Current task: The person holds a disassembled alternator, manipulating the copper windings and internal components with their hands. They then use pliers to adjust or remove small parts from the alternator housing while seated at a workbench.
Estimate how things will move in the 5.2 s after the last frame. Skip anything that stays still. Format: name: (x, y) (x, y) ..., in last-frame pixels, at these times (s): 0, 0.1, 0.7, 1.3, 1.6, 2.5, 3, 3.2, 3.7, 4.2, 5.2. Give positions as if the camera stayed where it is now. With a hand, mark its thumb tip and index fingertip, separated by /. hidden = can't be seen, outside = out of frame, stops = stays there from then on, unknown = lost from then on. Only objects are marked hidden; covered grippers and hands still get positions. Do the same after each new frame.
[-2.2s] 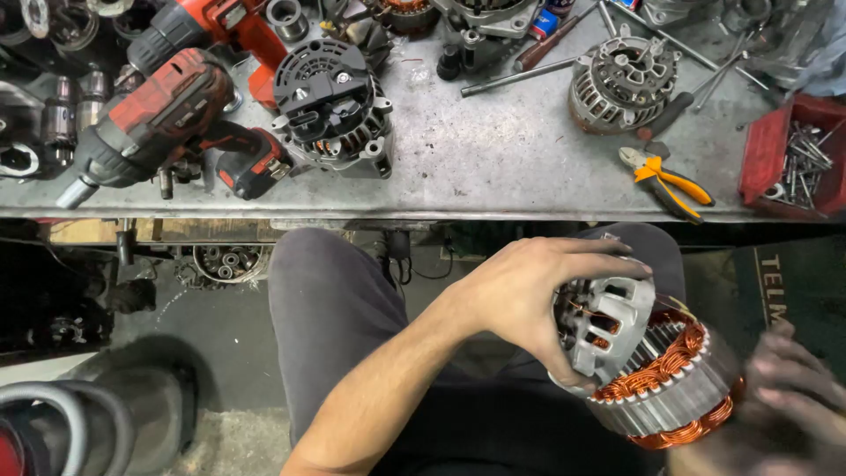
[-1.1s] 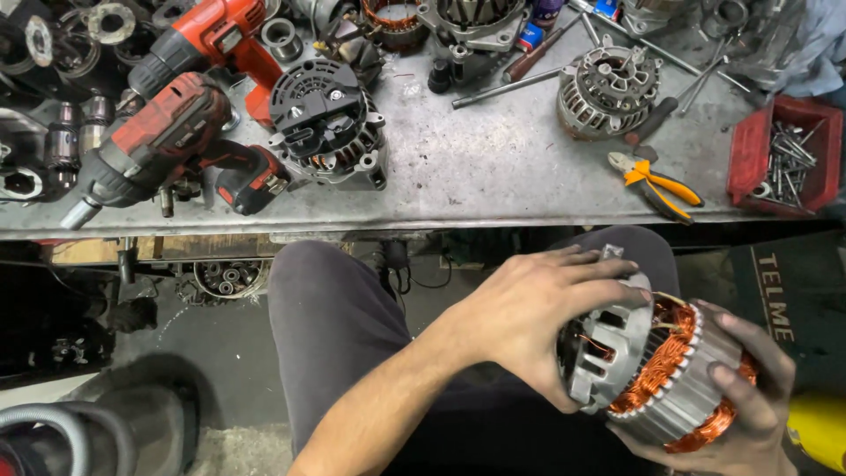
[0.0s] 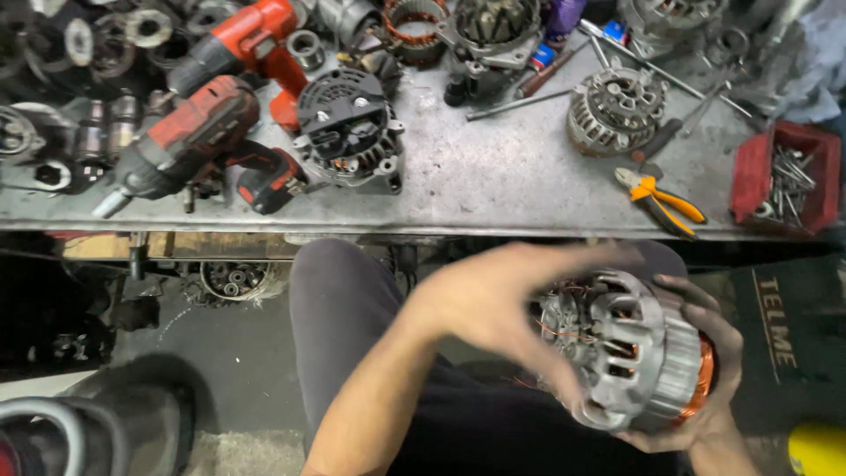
alternator housing with copper-wound stator: (632, 350) (613, 330) (490, 152) (473, 171) (469, 174) (454, 163) (516, 210) (519, 217) (529, 281) (563, 257) (593, 295)
left hand: (573, 388)/(615, 256) (507, 217)/(546, 194) (414, 159)/(464, 146) (396, 158)/(429, 146) (410, 157)/(441, 150) (415, 152)/(440, 162) (426, 190)/(463, 182) (439, 215)/(472, 162) (510, 248)/(507, 256) (525, 243)/(534, 260) (569, 278)/(577, 270)
right hand: (609, 425)/(687, 309) (603, 410)/(669, 279) (604, 149)/(565, 105) (509, 223)/(508, 65) (499, 247)/(479, 95) (484, 238)/(481, 88) (600, 179)/(555, 169) (608, 199)/(562, 152) (595, 270)/(542, 195) (618, 315)/(621, 273) (670, 351)/(666, 327)

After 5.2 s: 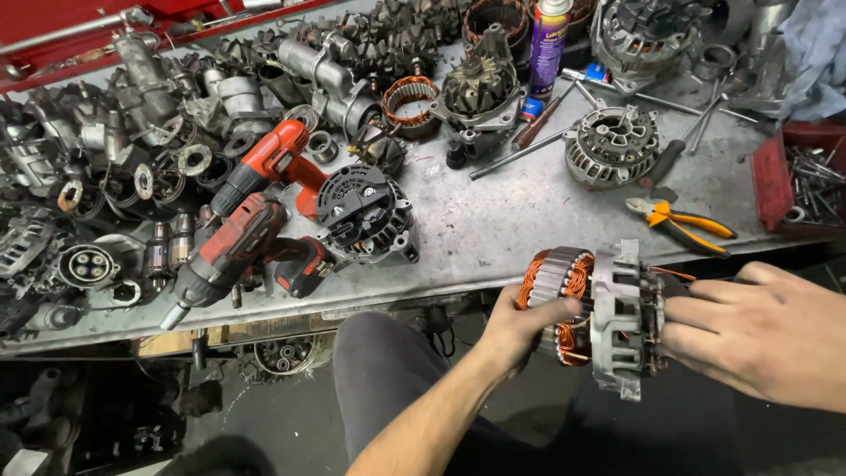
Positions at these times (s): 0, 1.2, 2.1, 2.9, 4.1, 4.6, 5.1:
alternator housing with copper-wound stator: (598, 315) (602, 304) (617, 306) (603, 304) (593, 318) (594, 320) (597, 325)
left hand: (567, 302)/(577, 292) (592, 328)/(538, 273) (606, 344)/(611, 323) (581, 316)/(574, 278) (568, 288)/(541, 271) (575, 295)/(542, 269) (534, 269)/(536, 264)
right hand: (690, 364)/(681, 339) (688, 340)/(682, 318) (710, 337)/(697, 313) (719, 345)/(665, 313) (674, 304)/(649, 266) (691, 301)/(653, 273) (688, 423)/(593, 252)

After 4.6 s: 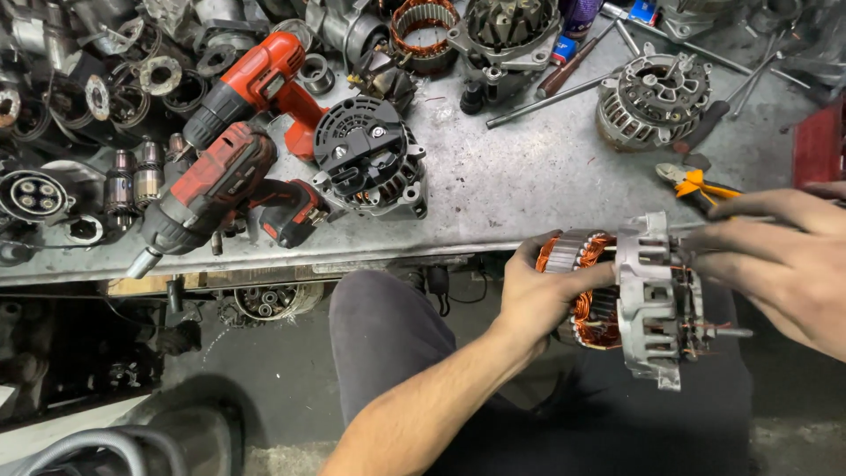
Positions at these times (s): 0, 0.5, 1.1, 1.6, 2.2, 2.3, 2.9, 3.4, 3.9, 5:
alternator housing with copper-wound stator: (624, 297) (630, 304) (621, 291) (617, 293) (635, 299) (647, 306) (717, 318) stops
left hand: (611, 271)/(567, 237) (566, 239)/(563, 233) (559, 239)/(545, 224) (572, 246)/(548, 224) (584, 237)/(573, 229) (592, 240)/(596, 236) (664, 295)/(682, 290) (690, 298)/(695, 291) (698, 305)/(702, 292) (723, 358)/(673, 222)
right hand: (735, 285)/(699, 252) (714, 411)/(637, 225) (697, 384)/(624, 228) (657, 389)/(637, 226) (697, 400)/(638, 229) (715, 403)/(653, 221) (772, 424)/(758, 232) (762, 420)/(756, 227) (819, 384)/(829, 263) (790, 376)/(787, 335)

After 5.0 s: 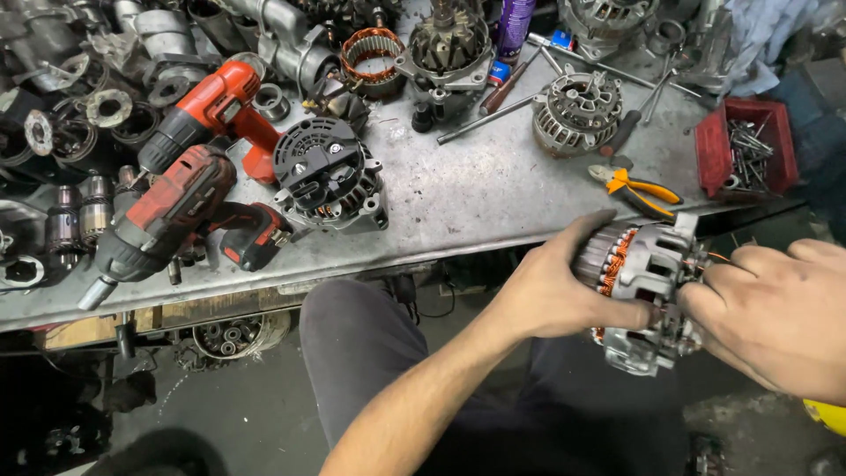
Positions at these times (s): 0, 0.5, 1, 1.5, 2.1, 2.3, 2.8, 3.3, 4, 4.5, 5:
alternator housing with copper-wound stator: (641, 291) (635, 286) (616, 285) (615, 272) (607, 281) (611, 278) (603, 288) (595, 290) (584, 290) (582, 279) (584, 273)
left hand: (647, 319)/(595, 213) (650, 296)/(588, 217) (617, 293)/(650, 229) (617, 300)/(591, 199) (613, 338)/(584, 227) (608, 337)/(578, 232) (580, 288)/(566, 220) (565, 276)/(554, 221) (547, 259)/(545, 221) (534, 256)/(536, 225) (522, 257)/(534, 226)
right hand: (708, 336)/(699, 300) (720, 329)/(709, 287) (682, 317)/(682, 284) (685, 288)/(687, 266) (666, 296)/(666, 261) (664, 281)/(672, 246) (640, 270)/(627, 246) (615, 274)/(583, 246) (600, 270)/(565, 243) (648, 242)/(617, 198) (614, 290)/(624, 214)

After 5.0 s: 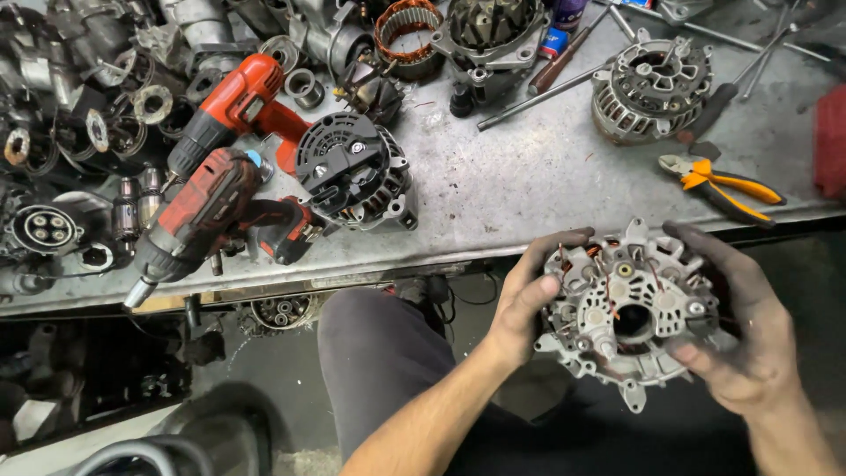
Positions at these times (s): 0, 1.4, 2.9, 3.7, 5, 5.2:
alternator housing with copper-wound stator: (632, 309) (687, 312) (684, 320) (726, 297) (686, 255) (684, 257)
left hand: (554, 285)/(580, 240) (618, 280)/(627, 262) (600, 280)/(594, 248) (667, 354)/(619, 268) (647, 311)/(662, 290) (634, 314)/(667, 301)
right hand: (667, 338)/(698, 239) (741, 314)/(773, 257) (747, 334)/(754, 262) outside/(794, 173) (744, 236)/(717, 196) (742, 237)/(720, 196)

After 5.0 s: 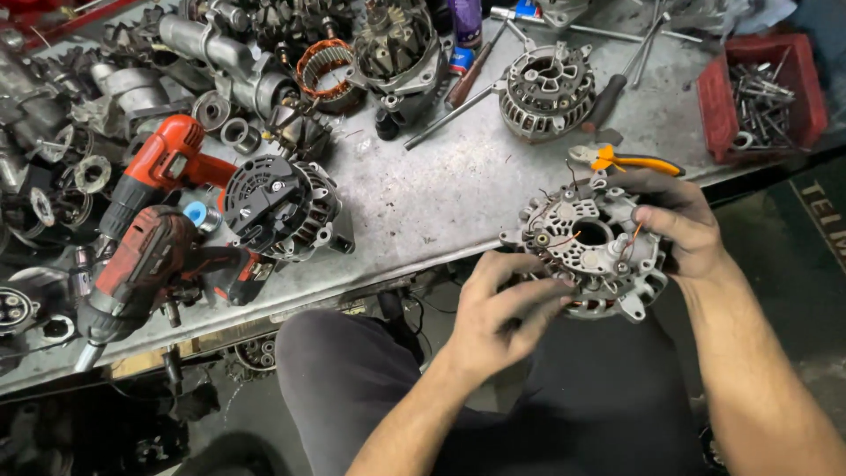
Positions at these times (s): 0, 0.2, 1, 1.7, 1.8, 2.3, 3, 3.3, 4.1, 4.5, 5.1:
alternator housing with copper-wound stator: (591, 246) (589, 248) (593, 254) (596, 256) (596, 255) (605, 253) (607, 252) (626, 261) (605, 272) (603, 269) (611, 266)
left hand: (560, 306)/(563, 284) (549, 310)/(568, 294) (563, 310)/(572, 288) (545, 283)/(552, 267) (544, 273)/(549, 259) (544, 241)/(548, 242) (559, 275)/(553, 227) (566, 276)/(567, 261) (549, 229)/(548, 221) (568, 198)/(579, 195) (576, 313)/(581, 195)
right hand: (643, 218)/(615, 185) (641, 220)/(617, 185) (642, 222)/(617, 187) (646, 225)/(616, 194) (648, 224)/(615, 193) (659, 221)/(624, 191) (664, 213)/(628, 185) (681, 216)/(639, 191) (655, 223)/(610, 199) (639, 224)/(601, 196) (630, 322)/(652, 312)

